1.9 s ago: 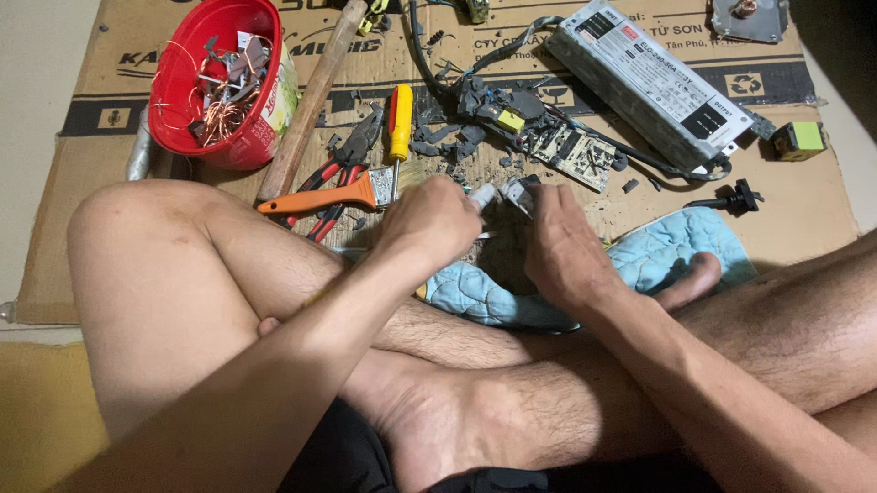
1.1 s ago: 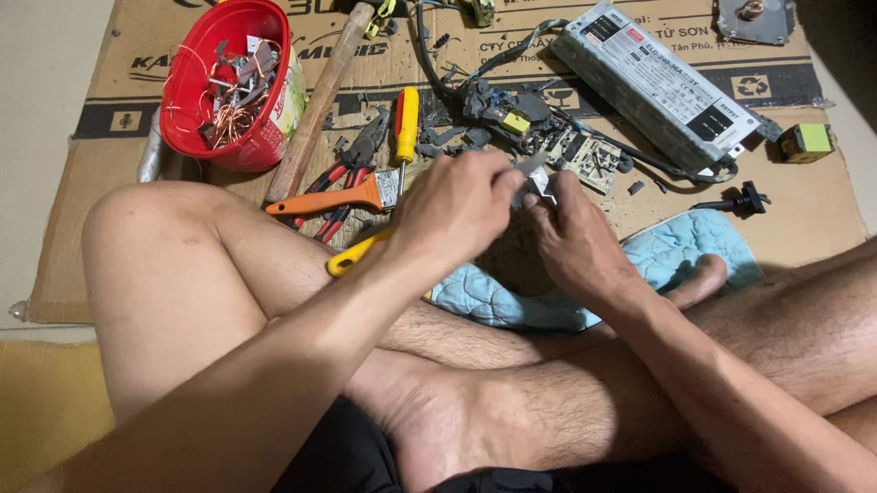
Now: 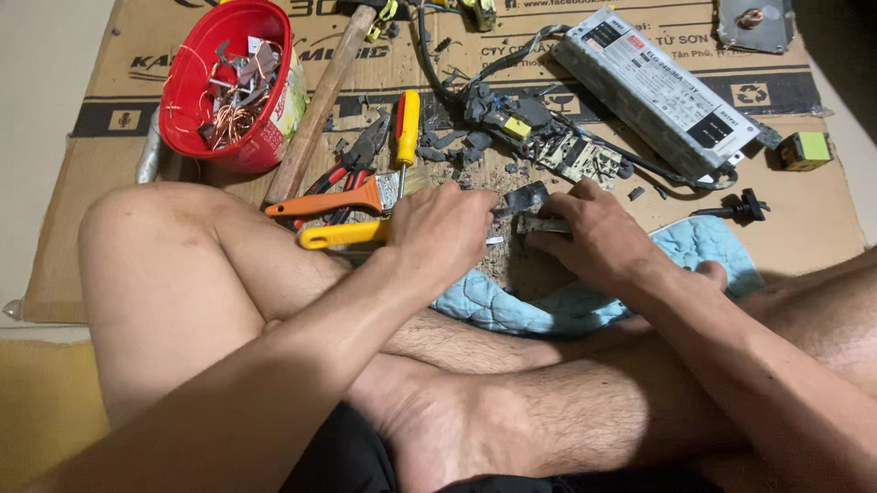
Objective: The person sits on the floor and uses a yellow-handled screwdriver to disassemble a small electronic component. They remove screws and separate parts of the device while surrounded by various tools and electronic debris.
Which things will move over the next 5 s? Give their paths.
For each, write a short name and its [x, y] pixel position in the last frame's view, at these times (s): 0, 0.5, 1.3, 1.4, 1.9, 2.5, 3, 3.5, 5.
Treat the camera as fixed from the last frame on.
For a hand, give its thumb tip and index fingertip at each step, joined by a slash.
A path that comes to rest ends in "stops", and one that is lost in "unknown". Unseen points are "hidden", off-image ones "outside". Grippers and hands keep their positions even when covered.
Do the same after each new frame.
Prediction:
yellow-handled blade tool: [363, 233] [369, 278] [361, 213] [365, 213] [366, 213] [365, 223] [365, 222] [363, 229] [398, 144]
small gray metal electronic component: [540, 225] [540, 194] [521, 224] [521, 225] [521, 223] [522, 222] [524, 223] [522, 224] [534, 221]
left hand: [476, 220]/[488, 220] [503, 223]/[495, 230] [487, 221]/[473, 219] [490, 221]/[475, 221] [489, 227]/[481, 230] [488, 220]/[479, 223] [486, 221]/[477, 231] [482, 220]/[474, 221] [481, 211]/[487, 211]
right hand: [533, 237]/[544, 214] [550, 200]/[557, 201] [534, 235]/[535, 215] [535, 239]/[531, 220] [533, 234]/[531, 218] [529, 234]/[530, 218] [530, 234]/[530, 216] [528, 236]/[529, 218] [546, 231]/[542, 214]

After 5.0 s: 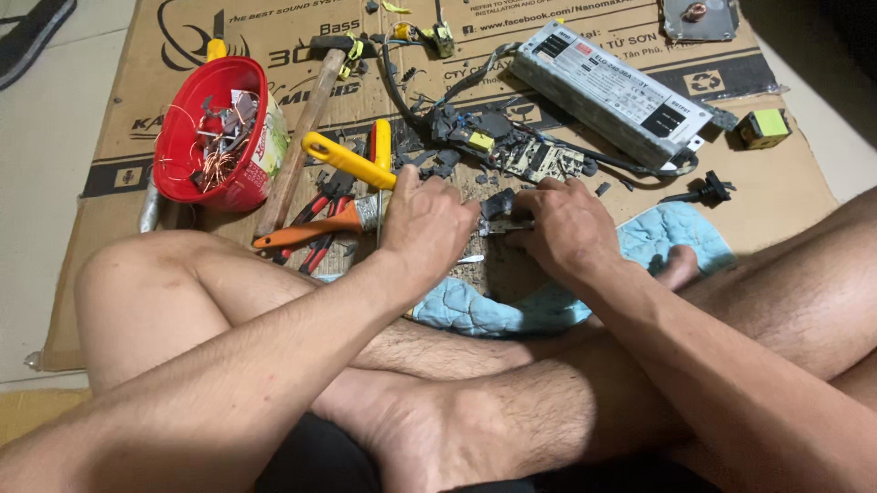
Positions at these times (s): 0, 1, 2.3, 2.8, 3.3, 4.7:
yellow-handled blade tool: [367, 170] [366, 178] [392, 140] [397, 140] [377, 171] [353, 256]
left hand: [453, 223]/[460, 222] [454, 222]/[459, 221] [465, 211]/[473, 210] [460, 217]/[467, 216] [462, 227]/[464, 227] [462, 236]/[459, 240]

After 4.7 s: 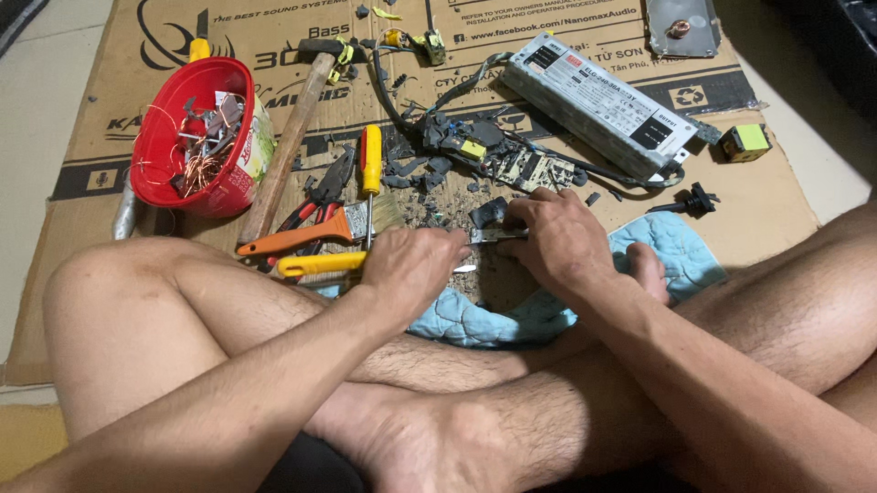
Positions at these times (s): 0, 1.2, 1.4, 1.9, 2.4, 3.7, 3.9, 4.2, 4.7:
yellow-handled blade tool: [343, 262] [341, 245] [342, 241] [339, 258] [335, 258] [311, 220] [309, 221] [328, 247] [327, 242]
small gray metal electronic component: [496, 234] [498, 235] [499, 235] [498, 235] [498, 239] [490, 222] [488, 221] [529, 202] [489, 215]
left hand: [455, 243]/[452, 246] [457, 223]/[448, 234] [458, 225]/[452, 235] [451, 227]/[445, 238] [453, 225]/[445, 230] [439, 191]/[437, 208] [437, 196]/[434, 212] [458, 227]/[453, 246] [445, 187]/[445, 206]
right hand: [525, 239]/[507, 218] [507, 246]/[508, 228] [509, 245]/[508, 225] [510, 245]/[507, 227] [493, 253]/[506, 229] [500, 233]/[502, 227] [497, 232]/[496, 228] [532, 215]/[541, 210] [502, 232]/[510, 224]

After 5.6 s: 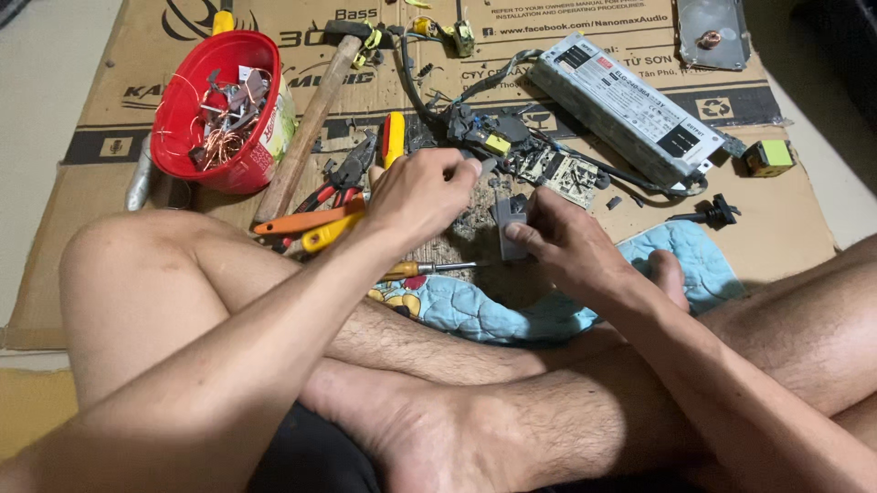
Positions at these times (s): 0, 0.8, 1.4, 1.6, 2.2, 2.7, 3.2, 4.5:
yellow-handled blade tool: [343, 226] [336, 207] [333, 207] [334, 201] [336, 207] [349, 243] [375, 257] [348, 265]
small gray metal electronic component: [513, 227] [511, 228] [509, 223] [509, 221] [513, 215] [518, 237] [518, 239] [497, 238]
left hand: [474, 171]/[472, 199] [476, 174]/[472, 205] [469, 184]/[464, 206] [467, 179]/[464, 198] [469, 201]/[464, 217] [472, 227]/[461, 231] [478, 230]/[477, 234] [479, 232]/[471, 240]
right hand: [512, 225]/[525, 227] [509, 232]/[525, 228] [515, 235]/[526, 230] [515, 235]/[524, 231] [526, 239]/[533, 226] [506, 260]/[528, 230] [507, 255]/[528, 226] [493, 242]/[512, 248]

